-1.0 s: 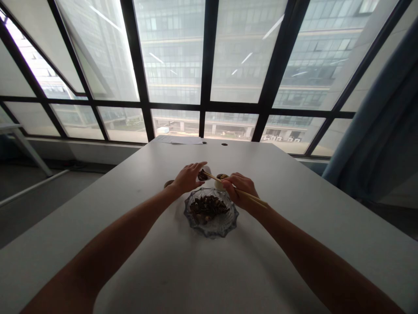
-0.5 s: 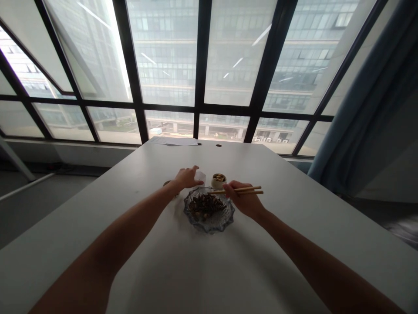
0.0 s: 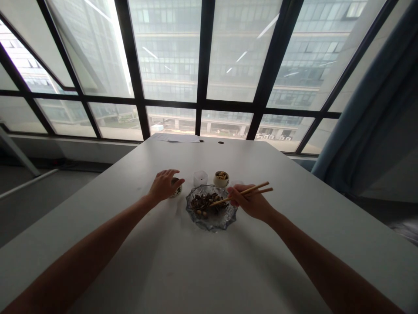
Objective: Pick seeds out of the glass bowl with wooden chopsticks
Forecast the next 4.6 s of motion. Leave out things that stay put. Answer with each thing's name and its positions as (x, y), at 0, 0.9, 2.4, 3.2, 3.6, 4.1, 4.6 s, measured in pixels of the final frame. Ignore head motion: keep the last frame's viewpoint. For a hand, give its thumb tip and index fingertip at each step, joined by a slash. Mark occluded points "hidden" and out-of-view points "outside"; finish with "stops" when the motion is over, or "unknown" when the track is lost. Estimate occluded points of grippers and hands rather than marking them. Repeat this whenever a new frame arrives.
pair of wooden chopsticks: (240, 194) (237, 201) (232, 204) (263, 182) (271, 172) (287, 171) (297, 171)
small translucent plastic cup: hidden (234, 191) (234, 191) (234, 191) (234, 191) (243, 190) (245, 185)
left hand: (183, 179)/(180, 173) (181, 186)/(174, 175) (181, 191)/(175, 176) (182, 191)/(175, 176) (180, 186)/(172, 174) (244, 197)/(240, 175) (241, 191)/(248, 168)
right hand: (229, 188)/(233, 202) (222, 197)/(226, 210) (219, 199)/(224, 211) (256, 169)/(249, 177) (270, 158)/(260, 170) (275, 160)/(273, 175) (285, 160)/(278, 173)

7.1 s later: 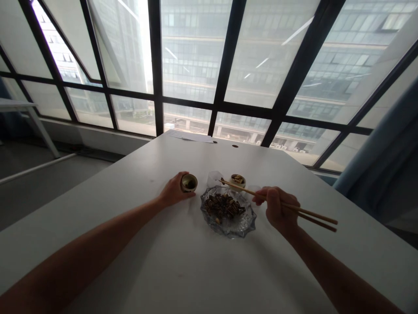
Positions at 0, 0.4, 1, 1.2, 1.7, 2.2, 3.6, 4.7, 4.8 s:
pair of wooden chopsticks: (280, 203) (250, 188) (274, 181) (274, 181) (259, 185) (274, 183) (278, 177) (259, 189) (259, 190)
green ceramic cup with black markings: (189, 183) (189, 184) (197, 181) (197, 181) (197, 181) (197, 181) (191, 181) stops
small translucent plastic cup: (214, 180) (214, 180) (214, 180) (214, 180) (221, 174) (215, 177) stops
left hand: (195, 194)/(189, 174) (195, 196)/(191, 175) (205, 175)/(197, 162) (219, 181)/(215, 164) (222, 183)/(226, 162) (220, 180)/(215, 165) (193, 187)/(186, 172) stops
right hand: (270, 188)/(257, 195) (238, 173)/(229, 182) (271, 167)/(258, 177) (272, 168)/(258, 178) (251, 177)/(246, 183) (261, 173)/(258, 189) (268, 165)/(264, 178) (243, 185)/(249, 200) (243, 184)/(250, 200)

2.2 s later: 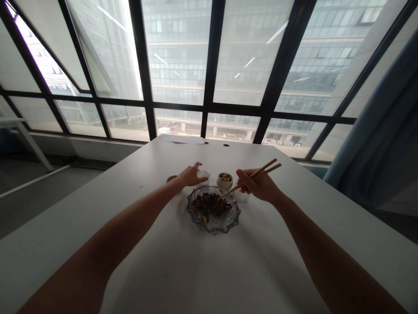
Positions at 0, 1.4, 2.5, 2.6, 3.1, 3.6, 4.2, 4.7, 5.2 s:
pair of wooden chopsticks: (251, 179) (256, 173) (238, 186) (237, 186) (238, 185) (250, 173) (258, 171) (208, 183) (239, 197)
left hand: (207, 180)/(203, 165) (181, 189)/(175, 175) stops
right hand: (237, 170)/(239, 186) (246, 162)/(246, 174) (222, 183)/(231, 197) (222, 182)/(231, 197) (222, 181)/(230, 195) (245, 160)/(244, 173) (250, 158)/(244, 171) (197, 177)/(199, 186) (228, 186)/(227, 200)

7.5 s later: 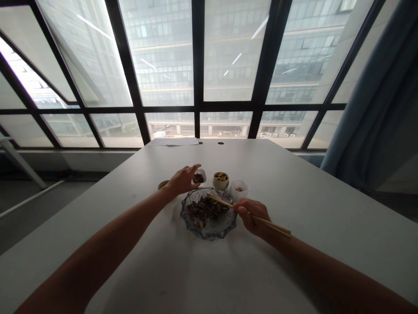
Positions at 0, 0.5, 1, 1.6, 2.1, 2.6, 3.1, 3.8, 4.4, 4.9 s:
pair of wooden chopsticks: (249, 215) (246, 183) (249, 184) (250, 186) (239, 178) (236, 189) (236, 202) (245, 192) (243, 192) (239, 195)
left hand: (198, 183)/(202, 166) (199, 184)/(201, 166) (199, 181)/(196, 168) (165, 188)/(161, 178) (172, 197)/(165, 182) stops
right hand: (236, 208)/(233, 213) (239, 172)/(231, 181) (236, 173)/(234, 188) (237, 175)/(237, 190) (230, 167)/(226, 177) (221, 183)/(226, 194) (218, 198)/(227, 212) (224, 191)/(234, 202) (224, 189)/(232, 203) (220, 194)/(229, 205)

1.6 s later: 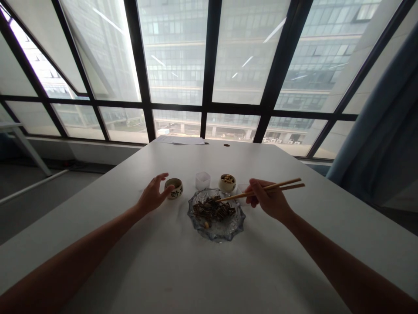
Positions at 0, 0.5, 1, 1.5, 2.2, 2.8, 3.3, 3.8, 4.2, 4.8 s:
pair of wooden chopsticks: (261, 191) (250, 182) (246, 193) (248, 206) (256, 196) (255, 197) (251, 199) (250, 200) (250, 199) (275, 198)
left hand: (172, 185)/(168, 175) (178, 195)/(172, 179) stops
right hand: (250, 179)/(247, 194) (242, 170)/(235, 180) (232, 185)/(234, 197) (230, 200)/(236, 216) (235, 194)/(243, 206) (235, 192)/(241, 207) (231, 197)/(238, 208) (232, 197)/(238, 208) (231, 195)/(238, 207) (246, 192)/(248, 201)

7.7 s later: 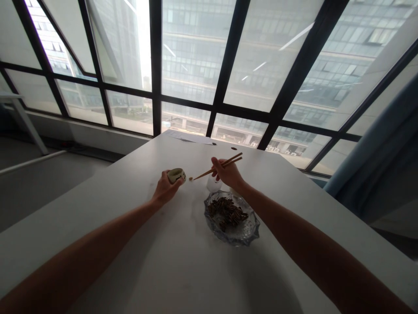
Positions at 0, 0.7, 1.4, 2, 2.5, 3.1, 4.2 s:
pair of wooden chopsticks: (218, 167) (206, 163) (204, 164) (203, 162) (202, 161) (201, 160) (236, 165)
green ceramic cup with black markings: (176, 176) (177, 177) (178, 178) (179, 179) (180, 179) (179, 179) (183, 181)
small pale seed: (191, 179) (191, 179) (191, 179) (191, 179) (191, 179) (191, 173) (202, 164)
left hand: (182, 178)/(173, 172) (184, 180)/(175, 172) (185, 182)/(176, 173) (185, 183)/(176, 173) (185, 182)/(177, 174) (185, 182)/(177, 174) (188, 189)/(181, 175)
right hand: (210, 156)/(213, 170) (199, 156)/(204, 168) (198, 158)/(201, 169) (198, 156)/(200, 168) (196, 155)/(197, 166) (197, 154)/(197, 164) (227, 155)/(224, 167)

